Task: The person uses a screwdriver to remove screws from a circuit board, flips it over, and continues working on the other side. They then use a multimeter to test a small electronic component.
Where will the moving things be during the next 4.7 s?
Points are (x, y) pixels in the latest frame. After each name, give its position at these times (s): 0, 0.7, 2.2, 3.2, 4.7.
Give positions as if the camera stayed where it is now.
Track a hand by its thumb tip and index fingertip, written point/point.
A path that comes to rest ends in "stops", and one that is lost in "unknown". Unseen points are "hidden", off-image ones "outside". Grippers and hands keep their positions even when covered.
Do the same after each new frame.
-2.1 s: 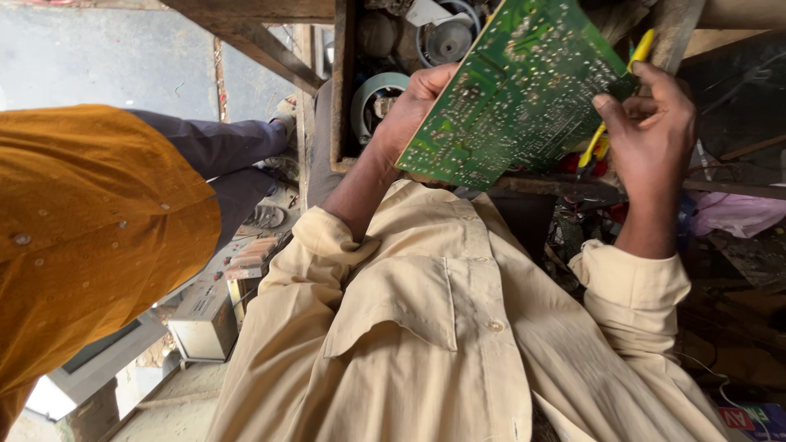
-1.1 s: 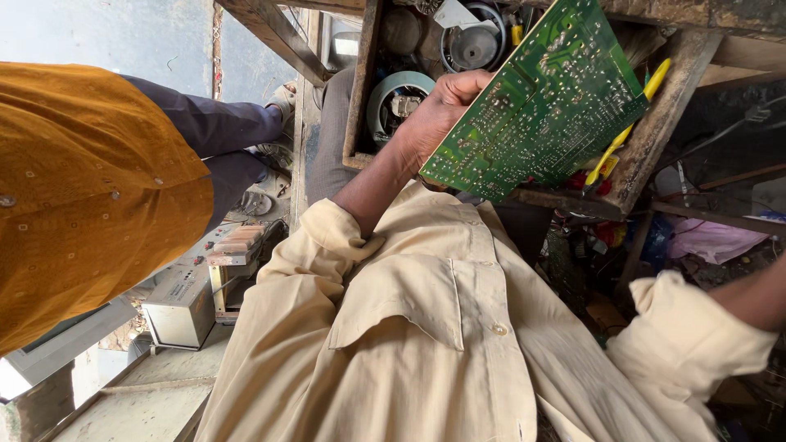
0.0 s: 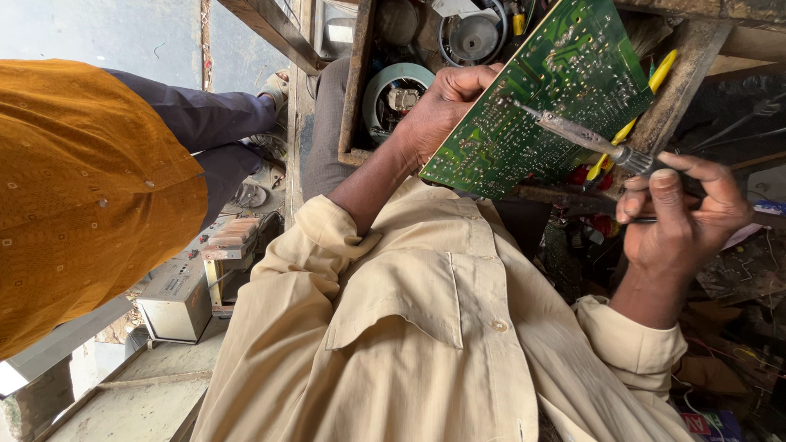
green and orange circuit board: (543, 101) (538, 105) (528, 106) stops
soldering iron with black handle: (632, 160) (605, 169) (597, 166) (606, 152) (614, 159)
left hand: (507, 109)/(516, 102) (504, 105)/(511, 98) (495, 99)/(508, 84) (494, 103)/(502, 93) (487, 105)/(500, 84)
right hand: (662, 167)/(661, 166) (621, 183)/(630, 178) (604, 179)/(617, 172) (623, 161)/(634, 157) (620, 176)/(649, 163)

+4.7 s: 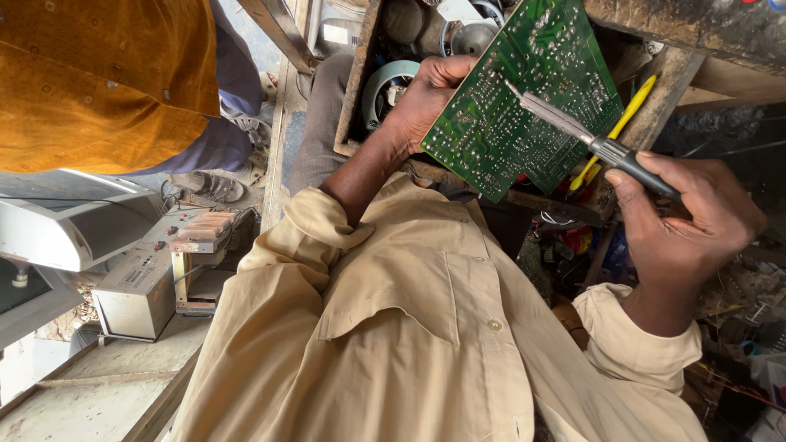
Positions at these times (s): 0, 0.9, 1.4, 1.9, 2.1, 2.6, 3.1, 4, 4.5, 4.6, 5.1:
green and orange circuit board: (526, 101) (526, 114) (528, 108) (524, 100) (524, 98) (524, 97) (522, 101) (538, 102) (555, 89) stops
soldering iron with black handle: (612, 152) (609, 152) (607, 145) (583, 159) (580, 158) (579, 157) (595, 166) hidden hidden hidden outside
small electronic component: hidden hidden hidden hidden hidden hidden hidden hidden (442, 62) (466, 85) (521, 152)
left hand: (490, 96)/(504, 77) (483, 94)/(492, 84) (478, 84)/(481, 84) (486, 94)/(502, 74) (490, 96)/(504, 77) (488, 89)/(505, 75) (479, 65)/(489, 71) (426, 55)/(429, 57) (439, 75)/(440, 67) (463, 96)/(462, 88) (514, 157)/(517, 144)
right hand: (616, 170)/(645, 158) (617, 185)/(624, 162) (618, 190)/(621, 166) (593, 184)/(604, 183) (589, 191)/(600, 189) (589, 189)/(599, 186) (611, 198)/(617, 204) outside unknown

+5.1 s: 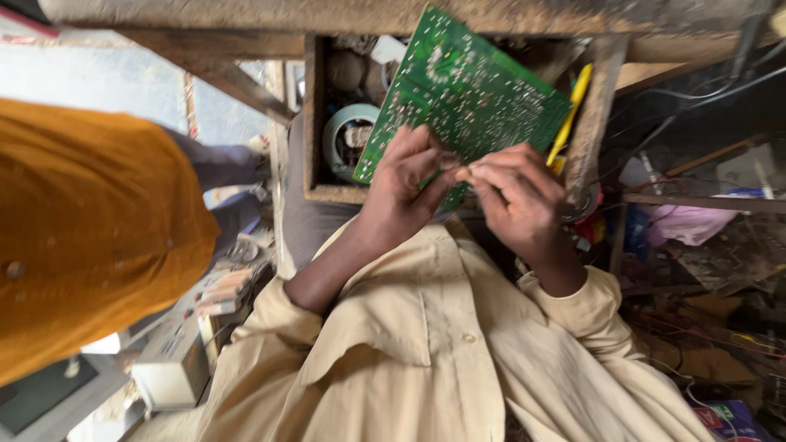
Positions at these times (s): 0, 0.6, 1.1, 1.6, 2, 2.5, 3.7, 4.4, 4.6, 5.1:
green and orange circuit board: (464, 108) (464, 108) (445, 114) (463, 119) (478, 108) (520, 101) (532, 100) (572, 166) (570, 160) (561, 153)
left hand: (462, 176)/(459, 165) (396, 138)/(373, 100) (382, 134)/(379, 110) (379, 132)/(399, 133) (368, 135)/(396, 138) (390, 145)/(413, 130) (412, 159)/(428, 132) (420, 180)/(452, 158) (427, 190)/(455, 164) (432, 179)/(458, 160)
right hand: (468, 167)/(476, 163) (605, 54)/(650, 27) (485, 147)/(553, 102) (532, 153)/(572, 125) (551, 146)/(593, 111) (626, 124)/(625, 116) (641, 124)/(643, 116) (659, 142)/(668, 134) (655, 147)/(670, 136) (644, 152)/(668, 137)

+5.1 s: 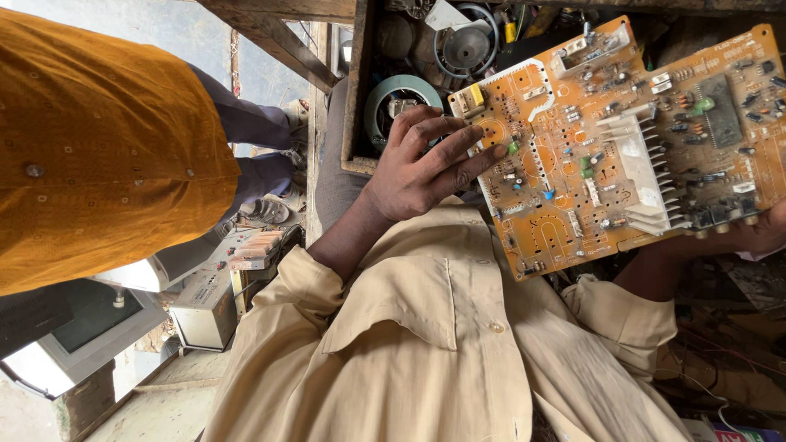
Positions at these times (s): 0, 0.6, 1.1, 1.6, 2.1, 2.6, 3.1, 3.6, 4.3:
green and orange circuit board: (620, 150) (613, 143) (615, 127) (602, 117) (605, 129) (629, 174) outside (760, 280) (739, 288)
left hand: (471, 166)/(502, 148) (469, 159)/(500, 140) (461, 139)/(482, 109) (448, 132)/(472, 96) (448, 135)/(470, 97) (458, 137)/(475, 107) (522, 148)/(543, 115) (533, 171)/(549, 140) (533, 163)/(544, 150)
right hand: (715, 156)/(747, 141) (701, 163)/(749, 143) (680, 166)/(758, 155) (644, 200)/(729, 160) (655, 208)/(726, 171) (714, 235)/(739, 213) outside (769, 328)/(761, 330) (624, 285)/(619, 287)

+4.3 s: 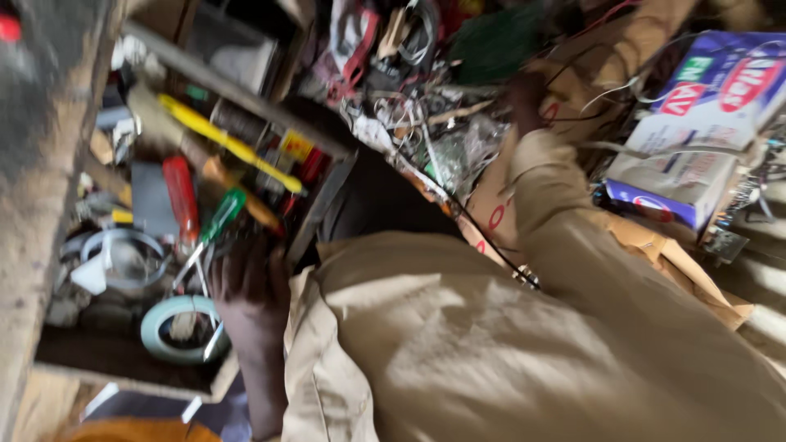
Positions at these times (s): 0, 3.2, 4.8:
left hand: (276, 248)/(265, 235) (292, 246)/(257, 232) (260, 272)/(224, 244)

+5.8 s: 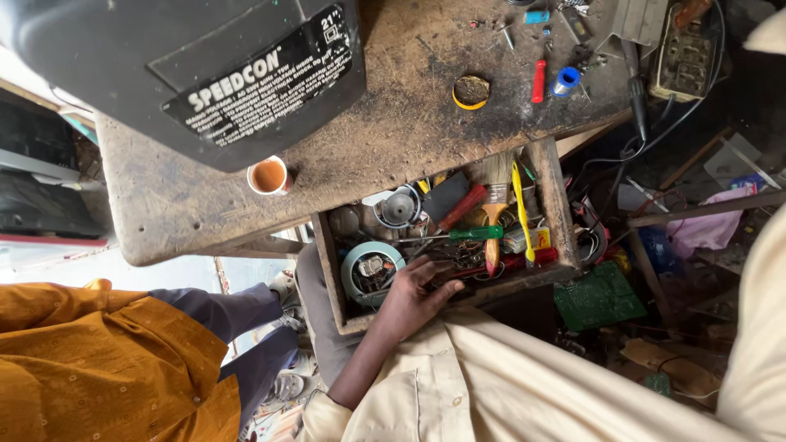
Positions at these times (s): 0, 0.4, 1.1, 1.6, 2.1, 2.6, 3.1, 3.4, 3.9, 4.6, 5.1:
yellow and blue multimeter with leads: hidden hidden (408, 120) (425, 128) (425, 128) (425, 128) (425, 128) (425, 128) (425, 128) hidden hidden
small electronic component: hidden hidden hidden (471, 33) (484, 26) (450, 224) (443, 233) (442, 234) (442, 232) (416, 257) (441, 249)
left hand: (459, 287)/(449, 264) (456, 283)/(449, 264) (440, 269)/(436, 258) (441, 269)/(437, 258) (434, 267)/(433, 256) (439, 240)/(443, 224) (430, 235)/(440, 231) (427, 238)/(438, 235) (426, 234)/(437, 230) (410, 252)/(417, 251) (434, 254)/(443, 256)
right hand: (531, 121)/(536, 23) (543, 155)/(537, 38) (422, 170)/(373, 85) (474, 34)/(481, 27) (481, 36)/(480, 33) (464, 225)/(459, 220) (451, 243)/(452, 227) (450, 242)/(454, 231) (448, 237)/(453, 232) (466, 283)/(471, 268) (482, 277)/(487, 266)

